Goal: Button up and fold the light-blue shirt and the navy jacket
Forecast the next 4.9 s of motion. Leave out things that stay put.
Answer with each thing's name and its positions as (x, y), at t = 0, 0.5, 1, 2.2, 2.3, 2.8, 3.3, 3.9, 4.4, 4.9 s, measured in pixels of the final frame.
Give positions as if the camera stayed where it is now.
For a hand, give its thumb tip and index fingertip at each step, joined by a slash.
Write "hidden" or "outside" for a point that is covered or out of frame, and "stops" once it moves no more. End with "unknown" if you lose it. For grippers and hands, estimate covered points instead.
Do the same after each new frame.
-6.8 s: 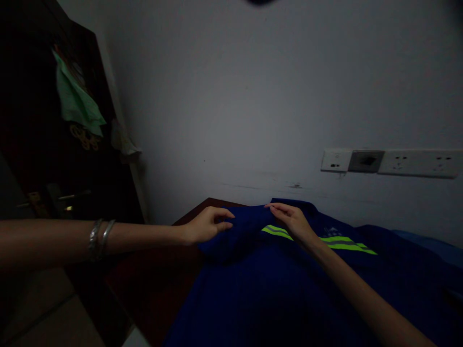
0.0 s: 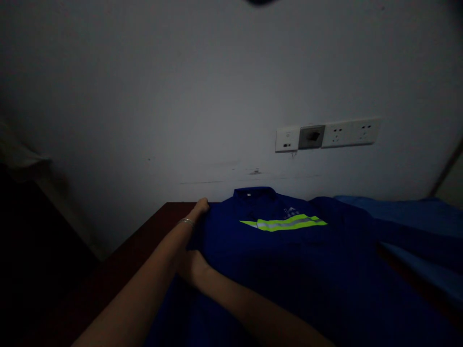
navy jacket with reflective stripe: (269, 265) (276, 265) (279, 292) (294, 278) (295, 273) (290, 267) (289, 259) (294, 254) (312, 267) (296, 266)
left hand: (207, 207)/(208, 206) (220, 206)/(220, 199) (262, 201)/(262, 193) (357, 272)/(375, 278) (356, 271)/(372, 281) (351, 268)/(367, 277) (445, 245)/(447, 242) outside (462, 202)/(455, 208) (393, 191)/(383, 201)
right hand: (179, 266)/(178, 269) (224, 279)/(219, 259) (366, 314)/(346, 280) outside/(445, 274) outside outside outside outside outside outside/(452, 192)

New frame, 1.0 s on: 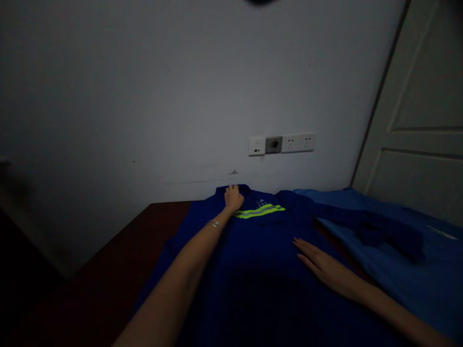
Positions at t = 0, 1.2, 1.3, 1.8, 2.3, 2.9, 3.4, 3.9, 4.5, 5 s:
navy jacket with reflective stripe: (250, 260) (260, 249) (261, 245) (258, 243) (258, 237) (261, 233) (270, 235) (259, 235) (271, 235) (269, 231)
left hand: (238, 196)/(238, 189) (299, 237)/(309, 239) (299, 237)/(308, 241) (297, 236)/(306, 240) (343, 212)/(345, 211) (382, 215)/(384, 218) (341, 184)/(339, 187) (311, 179)/(307, 186) (291, 152)/(292, 157) (327, 218)/(324, 194)
right hand: (299, 258)/(292, 242) (349, 234)/(340, 228) (379, 230)/(368, 222) (401, 222)/(386, 218) (420, 234)/(406, 228) (423, 229)/(408, 222) (388, 226)/(377, 205) (338, 178)/(331, 177) (330, 165)/(326, 169) (340, 164)/(335, 170)

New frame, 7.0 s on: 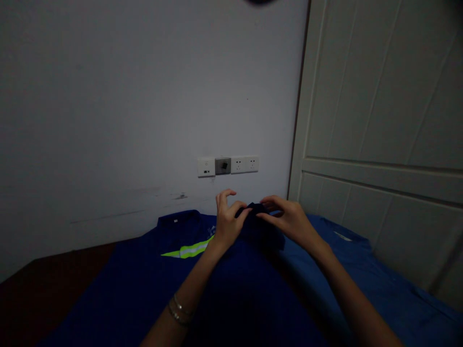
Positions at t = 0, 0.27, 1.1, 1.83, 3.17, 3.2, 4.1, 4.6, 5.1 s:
navy jacket with reflective stripe: (213, 284) (215, 284) (212, 286) (211, 287) (211, 292) (212, 292) (206, 270) (208, 264) (212, 263)
left hand: (249, 208)/(246, 208) (248, 208)/(248, 209) (250, 212)/(245, 197) (250, 213)/(249, 217) (256, 235)/(252, 228) (258, 237)/(253, 228) (256, 247)/(263, 241) (262, 236)/(263, 227) (284, 152)/(284, 149)
right hand: (260, 215)/(259, 205) (267, 204)/(262, 196) (264, 206)/(260, 205) (273, 201)/(272, 199) unknown

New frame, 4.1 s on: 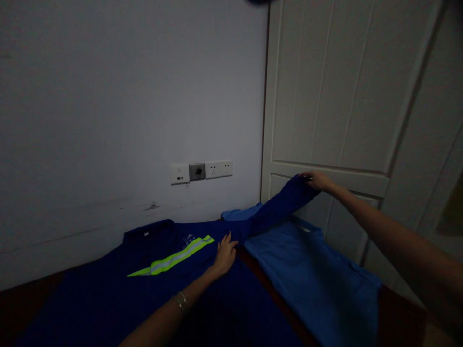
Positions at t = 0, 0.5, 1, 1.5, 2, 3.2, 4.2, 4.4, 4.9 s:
navy jacket with reflective stripe: (181, 284) (182, 278) (184, 276) (180, 285) (183, 293) (181, 288) (181, 290) (182, 289) (179, 310)
left hand: (232, 251)/(238, 244) (237, 240)/(237, 230) (251, 159)/(252, 156) (244, 149)/(243, 150) (252, 133)/(251, 133) (232, 246)/(219, 231) (232, 245)/(220, 230) (214, 218)/(216, 219) (201, 157)/(219, 177)
right hand: (309, 183)/(297, 177) (286, 158)/(281, 150) (265, 152)/(255, 139) (266, 157)/(270, 159) (270, 140)/(272, 142) (274, 145)/(278, 145) (266, 132)/(269, 139) (265, 129)/(268, 136) (224, 141)/(228, 138)

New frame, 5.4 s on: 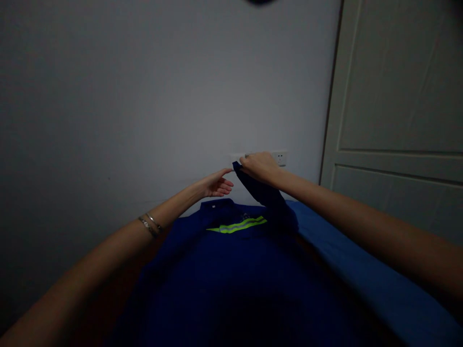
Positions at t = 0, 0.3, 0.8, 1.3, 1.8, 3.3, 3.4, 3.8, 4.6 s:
navy jacket with reflective stripe: (231, 270) (231, 278) (232, 280) (231, 284) (227, 287) (231, 278) (230, 278) (230, 275) (236, 256)
left hand: (232, 170)/(234, 185) (222, 177)/(226, 191) (213, 188)/(213, 201) (202, 206)/(199, 208) (193, 214)/(186, 218) unknown
right hand: (240, 167)/(243, 166) (233, 181)/(231, 183) (216, 198)/(221, 195) (210, 209)/(211, 207) (196, 222)/(196, 222) (268, 225)/(276, 230) (268, 227)/(276, 231) (272, 230)/(278, 232) (278, 228)/(284, 233)

